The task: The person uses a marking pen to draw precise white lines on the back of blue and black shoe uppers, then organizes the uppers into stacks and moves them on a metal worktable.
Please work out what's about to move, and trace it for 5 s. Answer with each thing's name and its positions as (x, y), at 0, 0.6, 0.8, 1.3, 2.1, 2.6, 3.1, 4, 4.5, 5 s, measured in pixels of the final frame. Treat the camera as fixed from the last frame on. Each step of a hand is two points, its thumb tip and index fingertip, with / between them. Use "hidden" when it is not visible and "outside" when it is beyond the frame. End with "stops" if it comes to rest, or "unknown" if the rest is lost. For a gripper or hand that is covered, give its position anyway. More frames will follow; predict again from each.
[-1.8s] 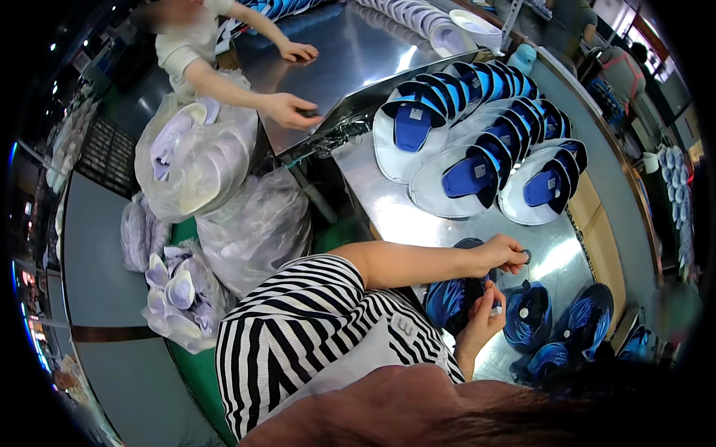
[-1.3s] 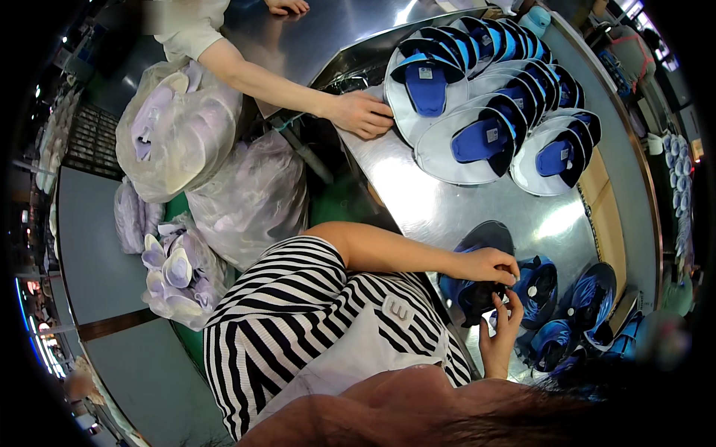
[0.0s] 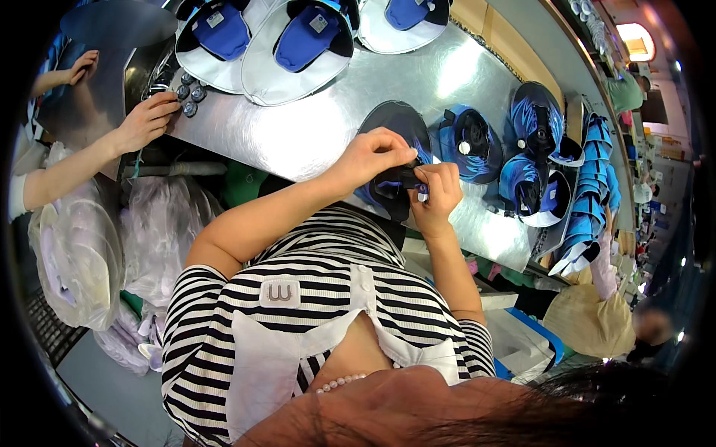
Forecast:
blue and black shoe upper: (392, 156) (395, 147) (395, 149) (415, 135) (438, 28) stops
blue and black shoe upper: (470, 143) (470, 143) (470, 143) (483, 145) (421, 142) (425, 133) stops
short stack of blue shoe uppers: (405, 20) (405, 20) (405, 20) (405, 20) (405, 20) (405, 20) (405, 20) (405, 20) (405, 20) outside
long stack of blue shoe uppers: (304, 45) (304, 45) (304, 45) (304, 45) (304, 45) (304, 45) (304, 45) (304, 45) (304, 45) outside
long stack of blue shoe uppers: (218, 39) (218, 39) (218, 39) (218, 39) (218, 39) (218, 39) (218, 39) outside outside outside
white and blue marking pen: (422, 193) (422, 186) (423, 185) (437, 179) (458, 170) (362, 134) (234, 113) (256, 67) (312, 9) hidden
left hand: (411, 156)/(410, 159) (402, 191)/(399, 164) (400, 188)/(397, 165) (415, 88)/(449, 81) (432, 95)/(447, 82) (223, 95)/(196, 71) (222, 92)/(212, 83) (201, 70)/(191, 62) (214, 69)/(200, 47) (325, 16)/outside
right hand: (412, 181)/(420, 172) (416, 180)/(412, 157) (414, 180)/(411, 161) (463, 136)/(461, 132) (454, 171)/(445, 155) (366, 128)/(340, 119) (242, 113)/(223, 113) (257, 71)/(250, 48) (297, 14)/(291, 4) (460, 4)/outside

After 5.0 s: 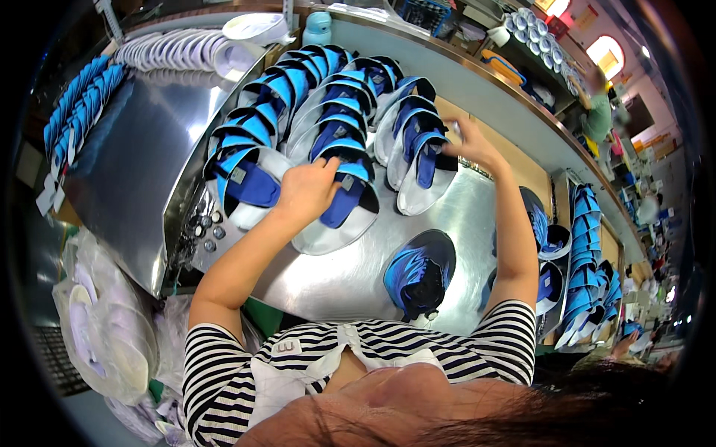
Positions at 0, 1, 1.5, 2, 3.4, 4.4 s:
blue and black shoe upper: (426, 177) (477, 202) (357, 267) (332, 285) (137, 199) (158, 184)
short stack of blue shoe uppers: (412, 134) (440, 187) (347, 247) (337, 246) (159, 152) (175, 150)
long stack of blue shoe uppers: (338, 145) (342, 149) (337, 153) (338, 183) (199, 82) (204, 112)
left hand: (332, 180)/(338, 160) (321, 168)/(323, 154) (327, 235)/(320, 182) (313, 249)/(311, 207) (140, 128)/(149, 95) (240, 193)/(218, 144)
right hand: (445, 140)/(446, 117) (454, 158)/(444, 132) (350, 226)/(341, 206) (386, 153)/(385, 142) outside (329, 67)/(340, 55)

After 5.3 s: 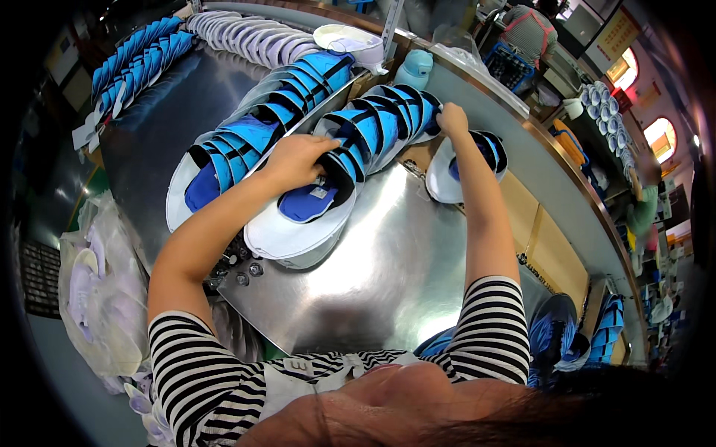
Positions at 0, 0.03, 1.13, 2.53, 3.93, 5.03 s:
blue and black shoe upper: (439, 344) (439, 344) (439, 344) (439, 344) (423, 335) (423, 381)
blue and black shoe upper: (552, 327) (552, 327) (552, 327) (552, 327) (552, 327) (476, 315)
long stack of blue shoe uppers: (352, 151) (354, 149) (197, 97) (284, 406) stops
small stack of blue shoe uppers: (467, 167) (467, 167) (467, 167) (418, 177) hidden hidden
white and blue marking pen: hidden hidden hidden hidden (450, 337) (500, 356)
left hand: (319, 172)/(339, 144) (321, 169)/(343, 146) (182, 117)/(194, 106) (399, 206)/(369, 117) (240, 280)/(239, 266) (434, 399)/(444, 385)
right hand: (440, 114)/(443, 113) (441, 116)/(444, 114) (303, 48)/(315, 34) (452, 144)/(463, 125) (439, 333)/(443, 321) (498, 350)/(512, 342)

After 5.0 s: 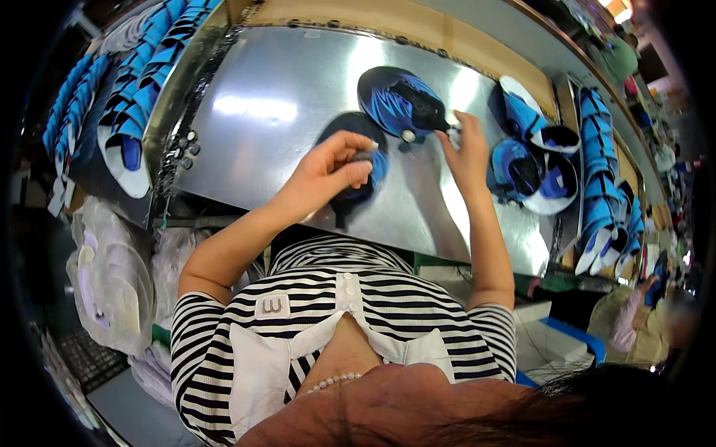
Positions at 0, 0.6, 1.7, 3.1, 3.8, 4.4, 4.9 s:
blue and black shoe upper: (354, 162) (348, 171) (343, 167) (332, 206) (346, 177) (352, 174) (356, 175)
white and blue marking pen: (453, 134) (405, 161) (393, 171) (381, 173) (407, 212) (385, 200) (391, 201)
left hand: (366, 170)/(373, 154) (363, 168)/(376, 173) (368, 177)/(377, 187) (366, 133)/(369, 126) (342, 152)/(352, 148) (350, 158)/(363, 160) (370, 174)/(373, 172)
right hand: (446, 128)/(456, 112) (411, 146)/(391, 137) (403, 150)/(383, 141) (360, 174)/(354, 159) (394, 214)/(387, 185) (386, 208)/(370, 187) (380, 196)/(385, 186)

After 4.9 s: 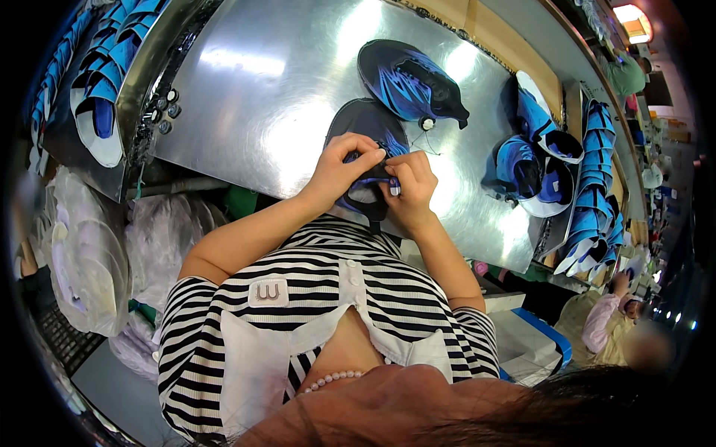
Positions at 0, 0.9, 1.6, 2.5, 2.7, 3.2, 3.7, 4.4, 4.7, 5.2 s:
blue and black shoe upper: (365, 159) (391, 98) (282, 16) (269, 25) stops
blue and black shoe upper: (411, 82) (411, 82) (405, 84) (365, 171) (368, 170) (364, 168) (365, 168) (365, 168) (369, 177) (371, 183)
white and blue marking pen: (394, 187) hidden (451, 107) (421, 162) (445, 159) (428, 169) (427, 175) (425, 171) (431, 178) (410, 165)
left hand: (376, 156)/(377, 153) (348, 76)/(368, 49) outside (424, 153)/(432, 146) (414, 159)/(420, 160) (412, 181)/(417, 183) (409, 183)/(414, 186) (407, 173)/(413, 177) (395, 127)/(405, 129) (402, 111)/(404, 105)
right hand: (381, 179)/(391, 171) (414, 88)/(408, 79) (443, 101)/(450, 99) (409, 166)/(406, 149) (439, 161)/(427, 142) (449, 152)/(423, 140) (449, 156)/(421, 143) (445, 157)/(423, 140) (414, 163)/(403, 161) (391, 162)/(386, 139)

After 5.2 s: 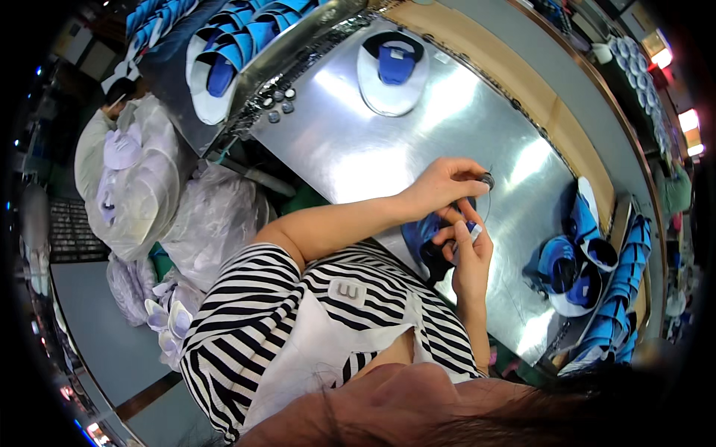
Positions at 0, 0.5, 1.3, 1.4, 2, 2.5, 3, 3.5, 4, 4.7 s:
blue and black shoe upper: (431, 240) (444, 219) (450, 232) (450, 233) (446, 231) (447, 227) (446, 227) (449, 221) (461, 207) (415, 158)
white and blue marking pen: (473, 231) (476, 253) (471, 285) (458, 275) (451, 268) (449, 266) (448, 265) (448, 259) (453, 276) (525, 201)
left hand: (481, 185)/(483, 181) (458, 169)/(462, 165) (449, 212)/(453, 221) (450, 218)/(453, 228) (451, 229)/(448, 232) (446, 241)/(450, 235) (445, 240)/(448, 232) (433, 251)/(448, 229) (430, 247)/(446, 234) (400, 107)/(425, 93)
right hand: (460, 225)/(460, 205) (459, 239)/(465, 221) (444, 278)/(473, 254) (442, 277)/(462, 253) (443, 258)/(456, 253) (441, 259)/(456, 252) (440, 256)/(455, 249) (446, 248)/(451, 234) (446, 258)/(459, 247) (521, 196)/(529, 188)

